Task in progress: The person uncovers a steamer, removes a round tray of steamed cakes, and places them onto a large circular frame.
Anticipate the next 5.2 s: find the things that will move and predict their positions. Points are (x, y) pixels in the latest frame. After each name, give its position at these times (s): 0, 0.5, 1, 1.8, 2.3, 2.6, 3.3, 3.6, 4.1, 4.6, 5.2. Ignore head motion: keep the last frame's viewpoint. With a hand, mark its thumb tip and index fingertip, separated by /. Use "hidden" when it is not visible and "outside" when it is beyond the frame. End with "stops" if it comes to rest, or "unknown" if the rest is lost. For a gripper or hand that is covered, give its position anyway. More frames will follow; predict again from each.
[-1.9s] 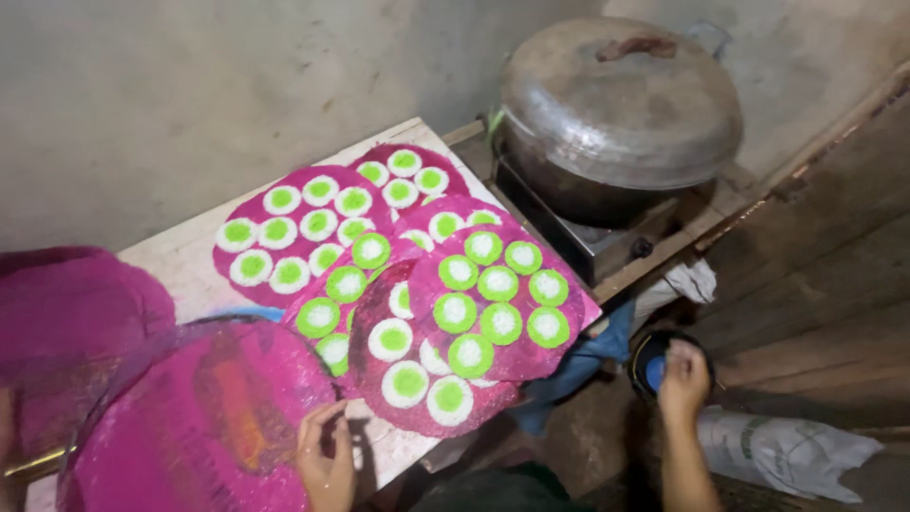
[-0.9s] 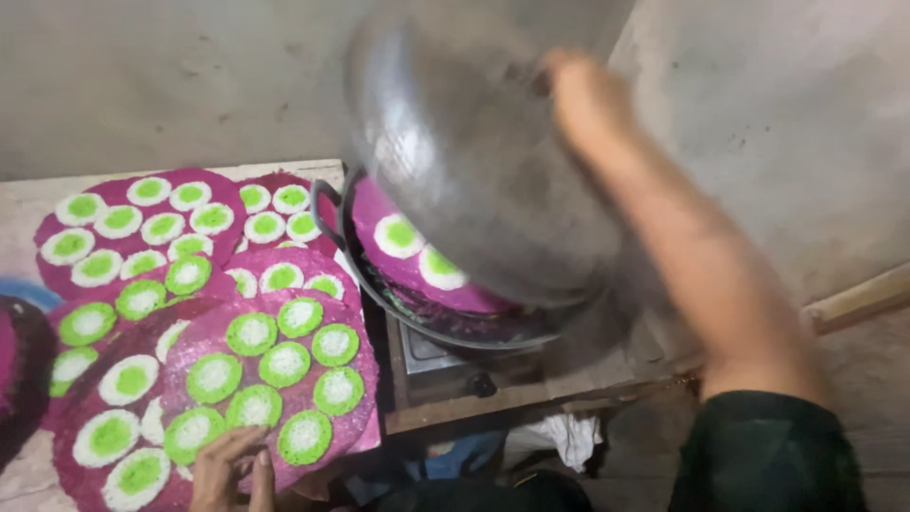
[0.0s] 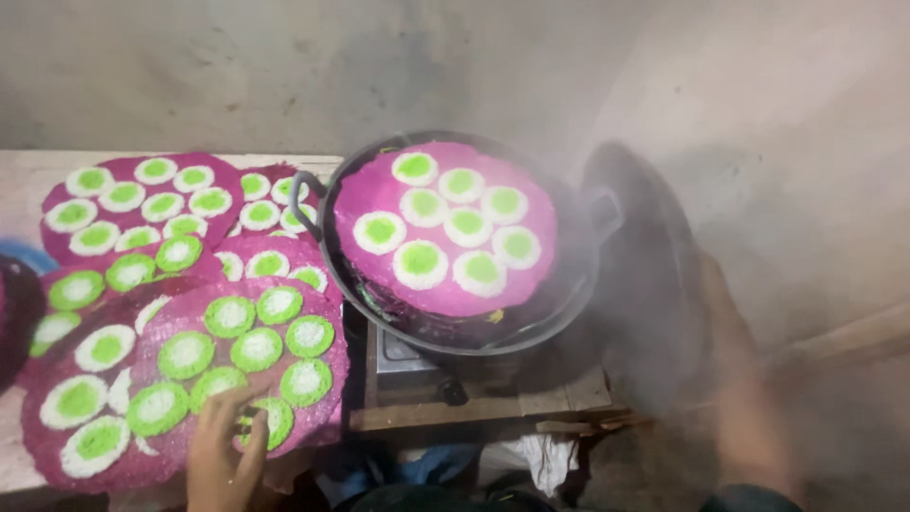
pink sheet with nine white-rimmed cakes: (445, 228) (445, 228) (445, 228) (445, 228) (445, 228) (445, 228) (436, 182) (263, 166) outside outside outside
left hand: (265, 414)/(264, 384) (253, 411)/(251, 385) (281, 323)/(288, 303) (271, 216)/(297, 225) (266, 182)/(318, 195) (290, 108)/(311, 121) outside outside unknown
right hand: (680, 262)/(675, 249) (732, 273)/(734, 262) (727, 326)/(770, 313) (631, 330)/(634, 321) (580, 282)/(602, 288) (590, 273)/(590, 277) (643, 175)/(632, 180) (497, 144)/(487, 150) outside outside outside

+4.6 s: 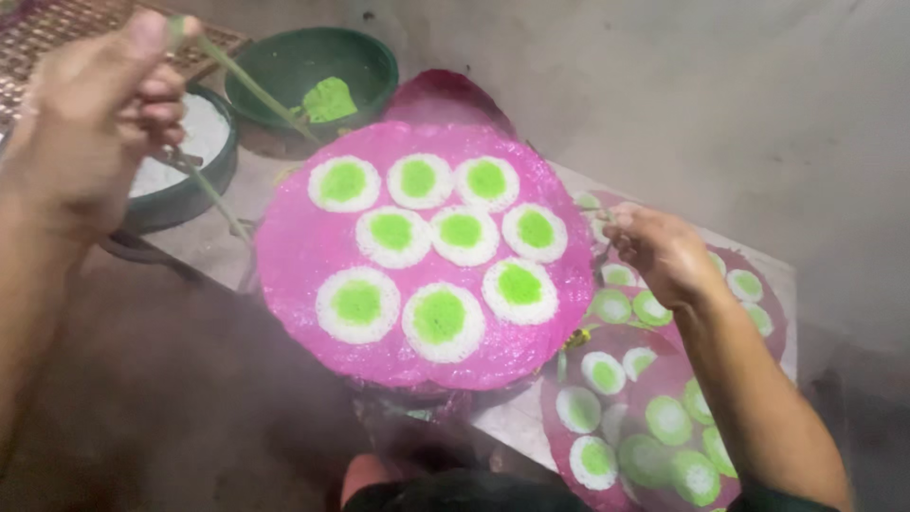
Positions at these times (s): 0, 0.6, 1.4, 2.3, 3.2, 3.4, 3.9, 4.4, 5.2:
pink sheet with nine white-rimmed cakes: (427, 253) (236, 140) outside outside (41, 56) (41, 56) (27, 40) outside outside
left hand: (145, 24)/(193, 36) outside outside outside outside outside outside outside outside
right hand: (629, 221)/(616, 219) (428, 146)/(419, 148) outside outside (22, 55)/(34, 52) outside (15, 9)/(24, 9) outside outside

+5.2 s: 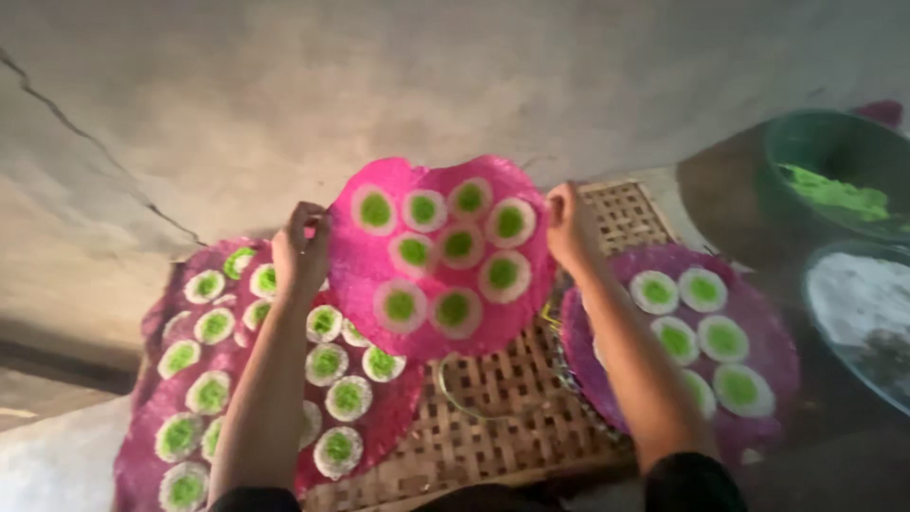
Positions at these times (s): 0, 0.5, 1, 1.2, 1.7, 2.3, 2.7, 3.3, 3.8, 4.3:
pink sheet with nine white-rimmed cakes: (441, 256) (399, 283) stops
pink sheet with eight white-rimmed cakes: (682, 346) (682, 346) (643, 319) (648, 325) (699, 347) (411, 452) (377, 400) stops
round woven rack with yellow ties: hidden hidden hidden hidden hidden (753, 356) (753, 356) (680, 316) (886, 189) outside
left hand: (325, 218)/(321, 213) (405, 350)/(407, 342) (548, 293)/(542, 275) (560, 297)/(553, 276) (581, 282)/(581, 265) (298, 423)/(275, 397) (436, 381)/(436, 362) (583, 344)/(571, 320) (644, 319)/(632, 297) (572, 350)/(563, 333)
right hand: (553, 197)/(554, 199) (556, 369)/(549, 358) (771, 338)/(782, 327) (771, 329)/(775, 330) (837, 310)/(844, 311) (540, 476)/(544, 458) (699, 420)/(704, 415) (778, 311)/(778, 311) outside (666, 257)/(692, 219)

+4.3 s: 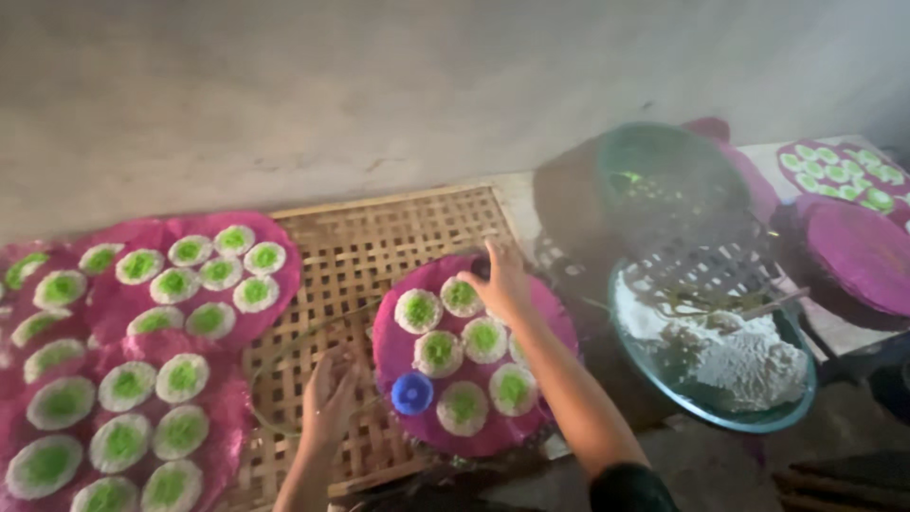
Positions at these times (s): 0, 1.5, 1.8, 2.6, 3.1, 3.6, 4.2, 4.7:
pink sheet with eight white-rimmed cakes: (472, 356) (472, 356) (472, 356) (472, 356) (456, 372) (481, 367) (230, 290) (230, 290)
round woven rack with thin green string: hidden hidden hidden hidden hidden hidden (477, 373) (450, 349)
small blue cup: (412, 394) (826, 366) (858, 328) hidden hidden hidden hidden hidden
left hand: (353, 369)/(351, 351) (385, 369)/(380, 352) (439, 374)/(429, 355) (453, 382)/(441, 357) (350, 373)/(342, 358) (369, 338)/(365, 331) (60, 254)/(50, 251) (342, 351)/(336, 329)
right hand: (467, 276)/(491, 241) (798, 357)/(836, 340) (833, 326)/(873, 318) (852, 262)/(853, 252) (529, 318)/(533, 299) (542, 297)/(546, 292) (374, 245)/(366, 205) (560, 389)/(572, 378)

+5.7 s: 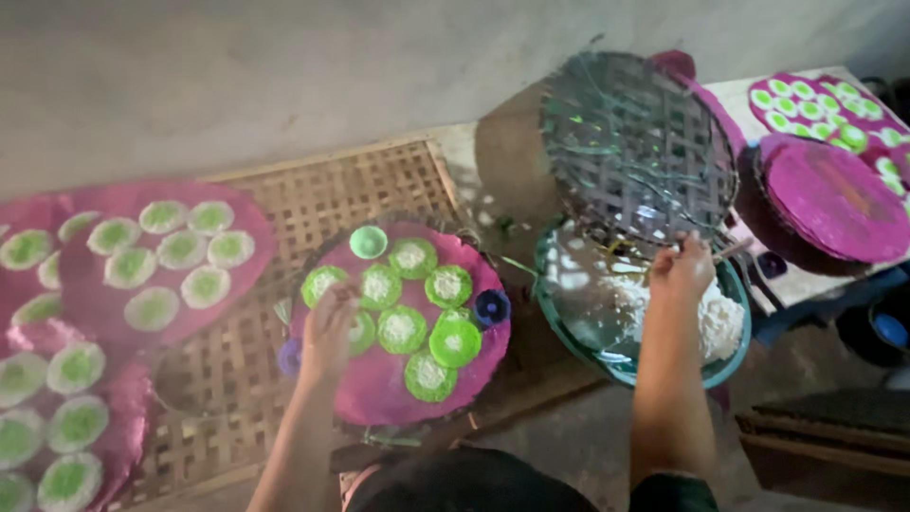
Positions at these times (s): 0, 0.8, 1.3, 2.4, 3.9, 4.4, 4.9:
round woven rack with thin green string: (640, 149) (653, 183) stops
small dark blue cup: (491, 307) (491, 307) (491, 307) (525, 295) (861, 234) (832, 232) hidden
small mint green cup: (368, 242) (368, 242) (368, 242) (368, 242) (859, 229) (827, 229) hidden
left hand: (353, 298)/(357, 279) (448, 356)/(438, 345) (456, 388)/(452, 360) (325, 388)/(294, 345) (548, 340)/(529, 297) (508, 348)/(481, 316) (492, 339)/(467, 307)
right hand: (699, 233)/(696, 237) (487, 365)/(478, 336) (482, 371)/(469, 354) (509, 297)/(531, 271) (831, 228)/(862, 224) (803, 235)/(842, 220) (815, 218)/(883, 198)

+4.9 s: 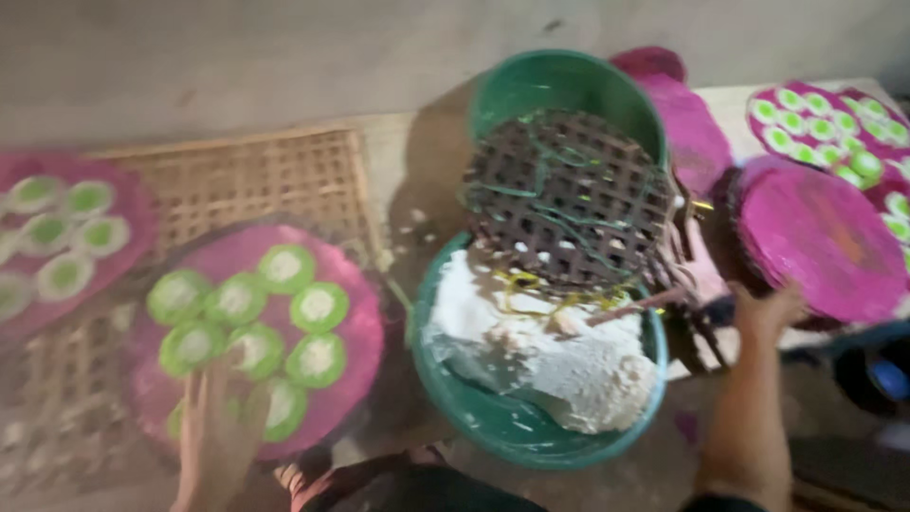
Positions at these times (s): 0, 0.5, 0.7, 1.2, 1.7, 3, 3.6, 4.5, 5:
pink sheet with green-rimmed cakes: (256, 338) (256, 338) (256, 338) (199, 374) outside outside stops
round woven rack with green straps and red ties: hidden hidden hidden outside outside (4, 392) (418, 217) (289, 217) (289, 217)
small violet cup: hidden hidden hidden hidden hidden hidden (68, 279) (59, 293) (80, 419)
small clear brownish cup: hidden hidden hidden hidden hidden hidden (286, 310) (176, 378) (91, 430)
left hand: (264, 392)/(237, 353) (89, 379)/(58, 342) (88, 373)/(64, 349) (38, 381)/(37, 354) outside (88, 366)/(93, 347) (243, 234)/(247, 203) (132, 303)/(97, 269) (144, 446)/(164, 373)
right hand: (726, 276)/(802, 264) (313, 393)/(321, 347) (324, 363)/(344, 334) (246, 359)/(247, 356) outside (339, 384)/(351, 373) (526, 283)/(551, 271) (148, 470)/(106, 433) (99, 459)/(129, 375)

